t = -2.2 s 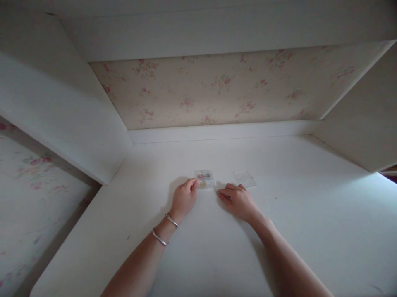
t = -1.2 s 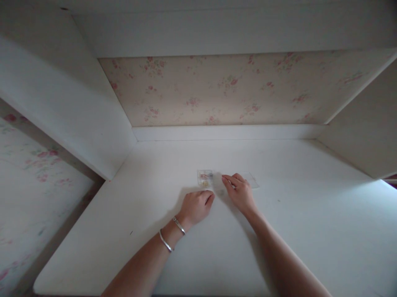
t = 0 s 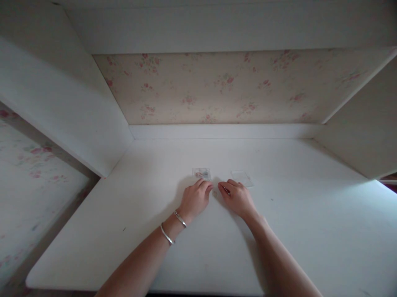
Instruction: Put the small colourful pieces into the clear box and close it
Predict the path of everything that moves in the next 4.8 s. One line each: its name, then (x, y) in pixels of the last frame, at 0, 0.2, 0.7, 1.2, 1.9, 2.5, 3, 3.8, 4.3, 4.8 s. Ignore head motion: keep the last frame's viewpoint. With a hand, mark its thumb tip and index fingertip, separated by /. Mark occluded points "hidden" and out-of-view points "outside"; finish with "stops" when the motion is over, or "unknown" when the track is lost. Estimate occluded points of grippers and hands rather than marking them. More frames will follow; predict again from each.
small clear plastic box: (201, 176) (201, 176) (201, 176) (204, 180) (201, 186) (198, 188) (200, 191) (201, 187) stops
clear plastic lid: (242, 178) (242, 178) (242, 178) (242, 178) (241, 179) (213, 188) (201, 190) (205, 186) (201, 185) (202, 183)
left hand: (211, 188)/(212, 187) (206, 181)/(208, 181) (195, 177)/(196, 177) (198, 183)/(200, 177) (197, 189)/(198, 182) (194, 185)/(194, 180) (194, 184)/(198, 182) (195, 185)/(194, 178) (192, 182)/(194, 176) (201, 189)/(195, 174)
right hand: (221, 186)/(219, 189) (220, 191)/(217, 194) (219, 196)/(217, 201) (218, 185)/(215, 186) (234, 181)/(244, 171) (222, 182)/(211, 180) (217, 183)/(207, 181) (208, 193)/(209, 179) (212, 189)/(213, 177) (216, 183)/(215, 179)

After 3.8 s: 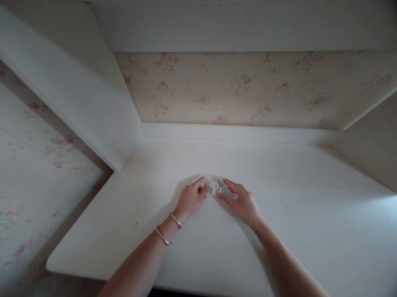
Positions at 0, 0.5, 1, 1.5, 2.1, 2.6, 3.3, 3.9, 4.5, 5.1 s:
small clear plastic box: (214, 187) (214, 189) (216, 189) (214, 190) (214, 190) (213, 190) (213, 191) (216, 198) (217, 201) (219, 201)
clear plastic lid: (218, 186) (216, 185) (217, 184) (215, 186) (215, 186) (214, 187) (215, 187) (218, 194) (218, 197) (219, 197)
left hand: (208, 185)/(206, 178) (206, 182)/(207, 176) (215, 190)/(208, 174) (218, 203)/(212, 177) (215, 200)/(212, 177) (214, 203)/(211, 178) (215, 202)/(212, 179) (216, 210)/(216, 185) (215, 191)/(216, 186) (216, 191)/(218, 188)
right hand: (221, 194)/(222, 180) (227, 190)/(227, 179) (231, 185)/(228, 181) (227, 188)/(227, 190) (225, 190)/(223, 184) (225, 190)/(222, 183) (225, 191)/(223, 183) (228, 188)/(224, 185) (227, 187)/(223, 188) (227, 187)/(222, 189)

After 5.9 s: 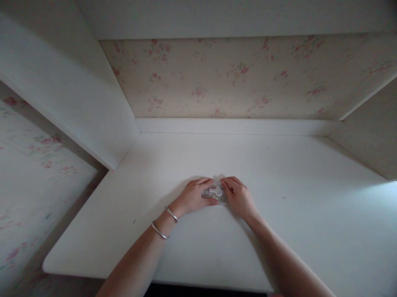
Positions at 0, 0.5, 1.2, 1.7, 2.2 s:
small clear plastic box: (215, 195) (215, 195) (214, 191) (236, 182) (300, 171)
clear plastic lid: (215, 191) (216, 192) (215, 188) (236, 179) (300, 168)
right hand: (224, 182)/(219, 183) (225, 182)/(220, 183) (213, 195)/(216, 180) (234, 185)/(236, 174) (292, 169)/(299, 167)

